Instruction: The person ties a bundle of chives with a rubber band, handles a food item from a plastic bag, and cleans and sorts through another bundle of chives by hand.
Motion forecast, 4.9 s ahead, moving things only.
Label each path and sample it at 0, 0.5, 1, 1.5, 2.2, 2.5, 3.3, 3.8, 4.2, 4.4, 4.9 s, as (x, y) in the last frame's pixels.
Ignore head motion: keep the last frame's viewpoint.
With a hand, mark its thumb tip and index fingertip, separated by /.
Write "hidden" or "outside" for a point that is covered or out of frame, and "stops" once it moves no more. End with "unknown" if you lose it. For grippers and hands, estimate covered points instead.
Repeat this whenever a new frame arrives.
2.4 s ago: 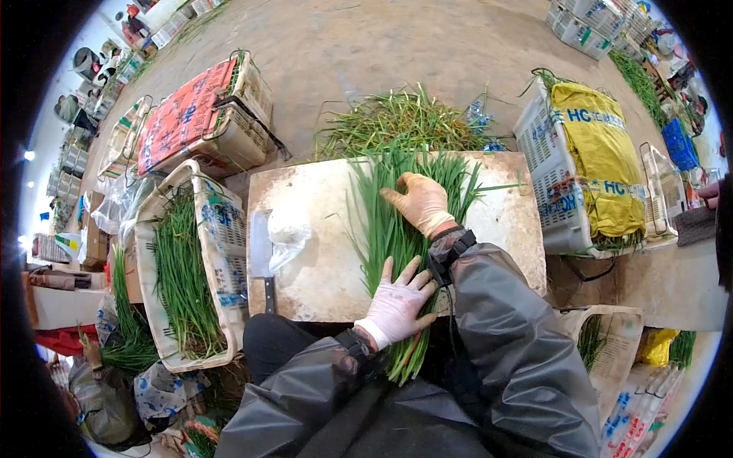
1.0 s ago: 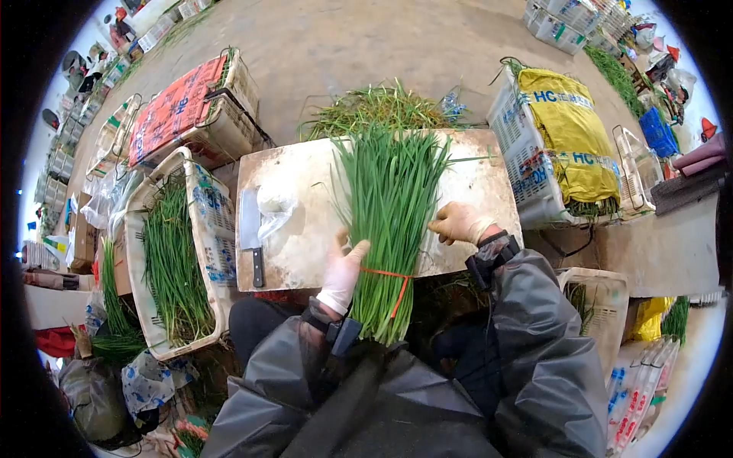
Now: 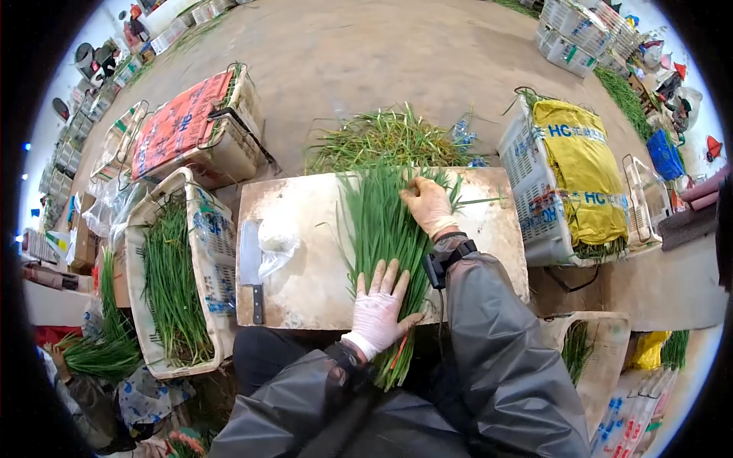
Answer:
tied bundle of green chives: (389, 252) (390, 249) (392, 264) (390, 276) (392, 294) (395, 292) (401, 290) (399, 292) (394, 297) (397, 301) (401, 281)
red tie band: (397, 353) (399, 343) (401, 333) (394, 321) (397, 325) (401, 326) (407, 316) (406, 321) (399, 327) (402, 332) (406, 354)
right hand: (402, 192)/(411, 187) (429, 192)/(433, 191) (450, 217)/(457, 216) (430, 324)/(439, 325) (418, 335)/(406, 331) (424, 323)/(407, 325) (429, 316)/(405, 320) (427, 317)/(408, 316) (420, 322)/(400, 325) (412, 334)/(400, 328) (412, 366)/(420, 306)

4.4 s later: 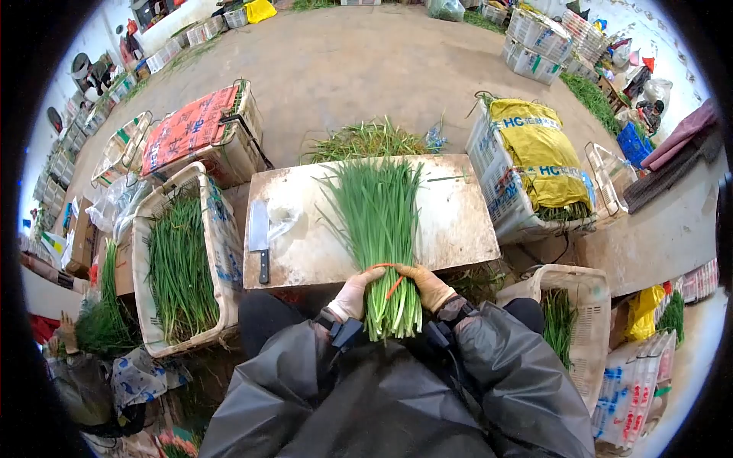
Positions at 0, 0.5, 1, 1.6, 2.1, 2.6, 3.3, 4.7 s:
tied bundle of green chives: (384, 238) (384, 191) (358, 170) (351, 161) (357, 165) (345, 181) (351, 176) (384, 224)
red tie band: (389, 266) (392, 253) hidden hidden hidden hidden hidden (399, 249)
left hand: (380, 268)/(389, 267) (393, 261)/(392, 234) (373, 252)/(370, 234) (383, 247)/(382, 232) (377, 258)/(376, 235) (377, 260)/(375, 236) (380, 261)/(379, 237) (394, 261)/(396, 257)
right hand: (398, 265)/(388, 266) (398, 257)/(399, 217) (389, 246)/(389, 218) (392, 240)/(391, 213) (388, 243)/(387, 220) (386, 253)/(390, 225) (388, 247)/(387, 233) (419, 256)/(416, 244)

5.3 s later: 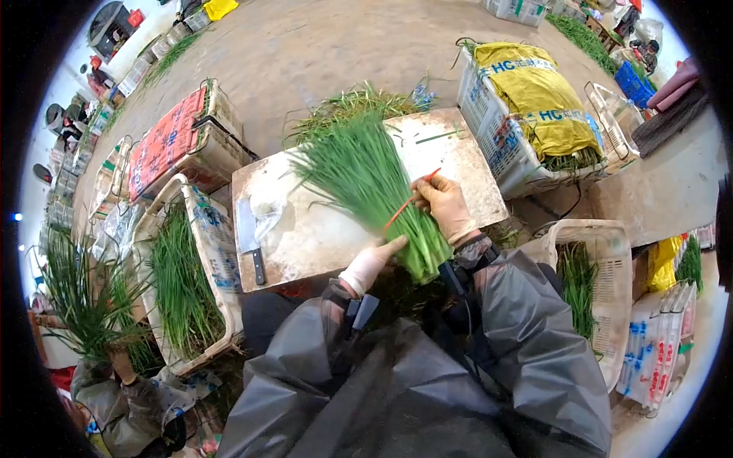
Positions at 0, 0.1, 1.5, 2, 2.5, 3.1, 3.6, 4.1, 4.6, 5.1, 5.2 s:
tied bundle of green chives: (376, 195) (378, 182) (381, 212) (380, 212) (374, 202) (371, 202) (359, 201) (363, 201) (378, 206) (388, 202) (382, 202)
red tie band: (405, 205) (416, 194) (424, 243) (426, 232) (428, 221) (426, 215) (433, 199) (414, 217) (410, 235) (412, 228) (413, 227)
left hand: (403, 241)/(407, 239) (417, 246)/(411, 241) (422, 233)/(433, 202) (418, 240)/(433, 196) (427, 219)/(431, 199) (423, 224)/(429, 195) (431, 226)/(424, 214) (426, 222)/(425, 216) (435, 226)/(442, 209) (441, 223)/(445, 208) (442, 227)/(447, 203)
right hand: (418, 183)/(414, 188) (422, 174)/(419, 177) (454, 218)/(460, 194) (449, 261)/(457, 204) (451, 233)/(444, 198) (427, 225)/(426, 215) (434, 202)/(428, 209) (418, 231)/(421, 235) (418, 243)/(428, 249) (423, 241)/(430, 224) (449, 239)/(459, 186)

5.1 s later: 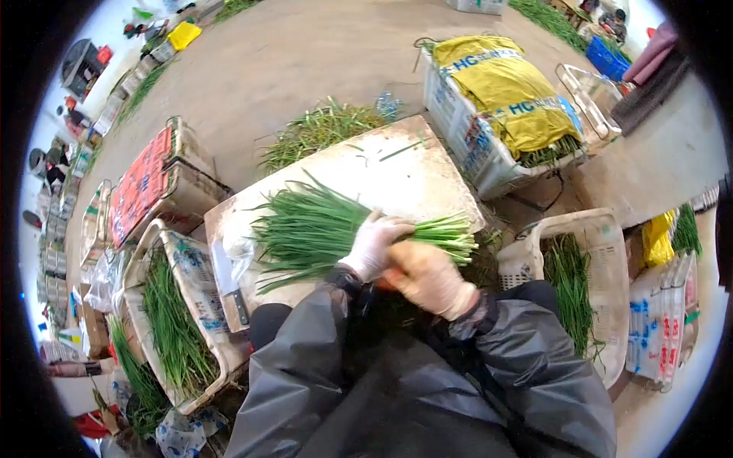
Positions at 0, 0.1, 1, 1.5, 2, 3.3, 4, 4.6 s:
tied bundle of green chives: (353, 232) (345, 235) (362, 240) (314, 294) (309, 277) (247, 310) (245, 376) outside
red tie band: (381, 258) (382, 255) (370, 262) (220, 258) (208, 267) (185, 330) (220, 417) outside
left hand: (410, 247)/(413, 230) (411, 252)/(414, 225) (397, 253)/(394, 223) (213, 317)/(231, 269) (200, 288)/(209, 268) (184, 340)/(188, 321) (207, 449)/(200, 428) outside
right hand: (387, 277)/(392, 257) (418, 266)/(422, 210) (494, 322)/(545, 252) (474, 289)/(465, 269) (440, 263)/(436, 263) (298, 325)/(307, 323) (359, 306)/(365, 303) (365, 308)/(371, 302)

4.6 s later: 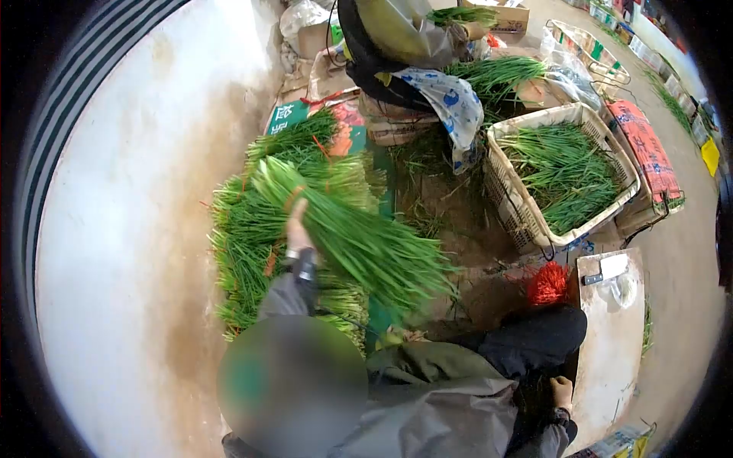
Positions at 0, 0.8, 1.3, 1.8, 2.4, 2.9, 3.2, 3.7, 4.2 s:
tied bundle of green chives: (349, 238) (288, 217) (288, 217) hidden hidden hidden hidden hidden hidden
steamed bun in clear plastic bag: (623, 291) (623, 291) (623, 291) (623, 291) (623, 291) (621, 299) (619, 308) (635, 369) (617, 390)
left hand: (304, 199)/(309, 193) (309, 285)/(307, 274) (345, 278)/(338, 275) (562, 289)/(567, 278) (628, 309)/(646, 284) (628, 311)/(633, 298) (633, 308)/(632, 311) (646, 358)/(642, 373) (633, 377)/(626, 393)
right hand: (552, 379)/(552, 383) (551, 387)/(551, 392) (544, 393)/(556, 378) (561, 375)/(567, 371) (582, 378)/(586, 377) (581, 379)/(584, 380) (587, 380)/(592, 378) (622, 393)/(637, 400) (621, 420)/(619, 417)

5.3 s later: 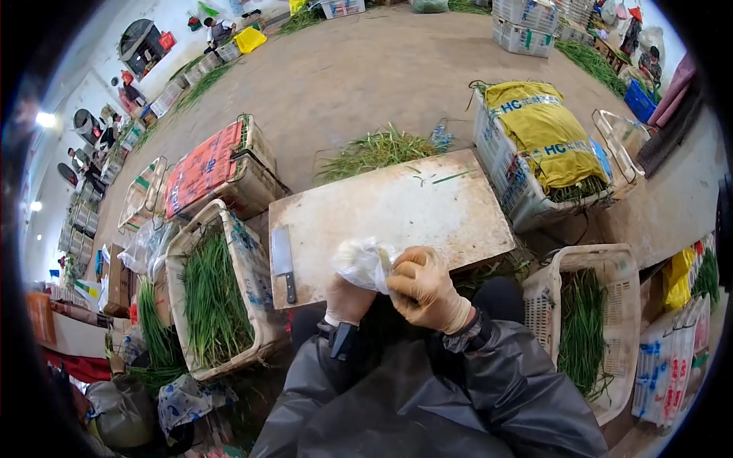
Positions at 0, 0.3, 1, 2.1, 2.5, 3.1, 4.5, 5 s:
steamed bun in clear plastic bag: (362, 262) (364, 260) (376, 264) (394, 265) (390, 265) (394, 278) (411, 281) (428, 300)
left hand: (344, 266)/(365, 243) (346, 265)/(363, 239) (356, 257)/(371, 232) (369, 250)/(378, 228) (382, 265)/(395, 252) (369, 271)/(391, 258) (408, 284)/(404, 245) (429, 296)/(436, 263)
right hand: (396, 293)/(390, 285) (384, 300)/(368, 288) (372, 320)/(365, 308) (382, 316)/(373, 307) (371, 346)/(366, 331) (470, 247)/(472, 233) (428, 258)/(430, 249) (437, 238)/(432, 237)

